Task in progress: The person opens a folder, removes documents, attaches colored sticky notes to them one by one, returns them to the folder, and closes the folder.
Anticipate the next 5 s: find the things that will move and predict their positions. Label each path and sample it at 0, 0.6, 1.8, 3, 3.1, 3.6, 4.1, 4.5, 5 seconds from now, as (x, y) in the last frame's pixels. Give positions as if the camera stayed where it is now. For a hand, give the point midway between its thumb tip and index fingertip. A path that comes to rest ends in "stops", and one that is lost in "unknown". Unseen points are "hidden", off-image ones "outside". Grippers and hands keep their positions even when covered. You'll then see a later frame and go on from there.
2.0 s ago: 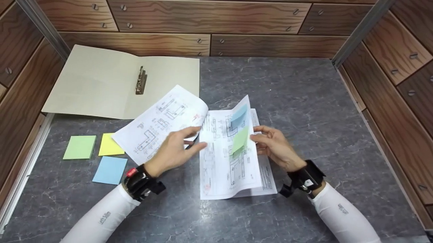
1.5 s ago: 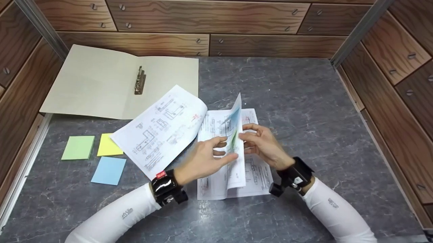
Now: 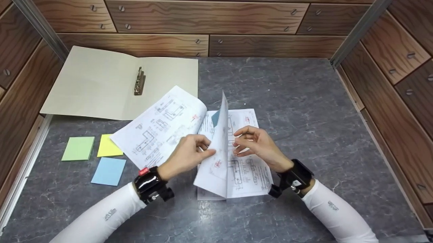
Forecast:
stapled technical drawing sheets: (218, 148) (204, 145) (213, 141) (216, 139) stops
yellow sticky note pad: (109, 146) (109, 146) (109, 146) (109, 146) (109, 146) (115, 139) (110, 138) (117, 132) (153, 135)
left hand: (220, 153) (175, 139) (148, 128) (125, 141) (124, 142) (121, 142) (113, 133) (120, 127) (154, 130)
right hand: (240, 140) (249, 145) (258, 156) (259, 155) (259, 156) (259, 155) (259, 152) (260, 150) (258, 146)

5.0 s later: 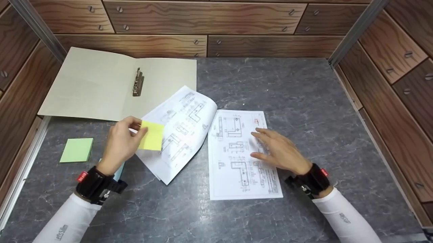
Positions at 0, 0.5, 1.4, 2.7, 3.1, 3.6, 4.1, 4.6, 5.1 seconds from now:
yellow sticky note pad: (151, 136) (183, 144) (221, 148) (221, 144) (220, 149) (222, 153) (222, 156) stops
single yellow sticky note: hidden hidden hidden hidden (223, 141) (222, 141) (225, 145) (229, 145) (231, 144)
left hand: (153, 131) (184, 141) (219, 144) (224, 147) (224, 150) stops
right hand: (257, 147) (251, 147) (228, 159) (228, 156) (229, 155) (233, 149) (236, 146) (239, 143) (241, 142)

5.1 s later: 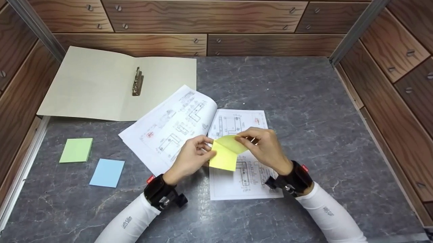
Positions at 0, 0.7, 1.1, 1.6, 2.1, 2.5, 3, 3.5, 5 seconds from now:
yellow sticky note pad: (223, 158) (222, 156) (221, 153) (221, 150) (218, 148) (195, 144) (143, 138) (106, 139) (102, 145)
single yellow sticky note: (231, 144) (234, 142) (237, 138) (242, 131) (251, 124) (253, 124) (255, 130) (257, 131) (250, 125)
left hand: (222, 151) (221, 150) (219, 149) (218, 147) (214, 146) (193, 142) (142, 136) (105, 137) (155, 137)
right hand: (242, 141) (246, 138) (250, 136) (256, 132) (264, 126) (266, 126) (265, 130) (269, 132) (262, 134)

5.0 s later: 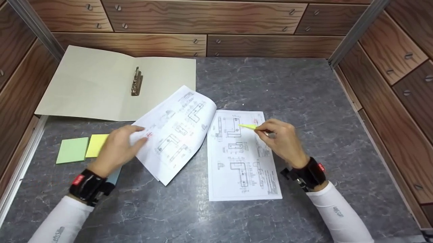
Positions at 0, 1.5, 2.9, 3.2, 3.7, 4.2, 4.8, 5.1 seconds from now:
single yellow sticky note: (249, 126) (249, 117) (249, 121) (249, 122) (248, 123) (245, 124) stops
left hand: (154, 137) (232, 173) stops
right hand: (261, 135) (260, 123) (254, 132) (255, 133) (254, 133) (256, 133) (248, 129) (249, 132)

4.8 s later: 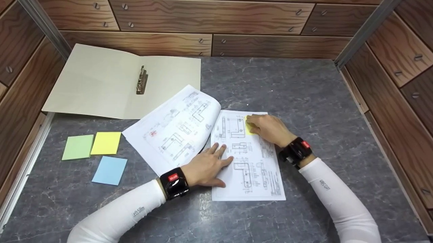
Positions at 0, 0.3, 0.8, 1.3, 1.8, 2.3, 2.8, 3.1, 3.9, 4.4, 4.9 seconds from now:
single yellow sticky note: (248, 127) (248, 127) (248, 127) (252, 125) (254, 125) (255, 125) stops
right hand: (252, 129) (253, 132) (252, 130) (259, 130) (268, 133) (267, 131) (270, 132) (274, 134) (282, 148) (279, 149) (278, 149)

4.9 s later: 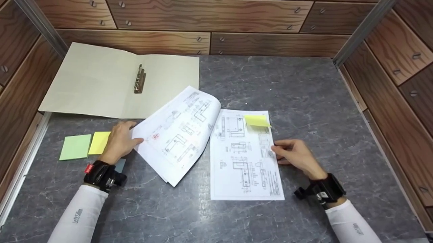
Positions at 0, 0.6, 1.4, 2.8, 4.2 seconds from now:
stapled technical drawing sheets: (215, 144) (216, 143) (225, 144) (243, 153) (243, 154)
left hand: (148, 134) (157, 131) (184, 139) (244, 165) unknown

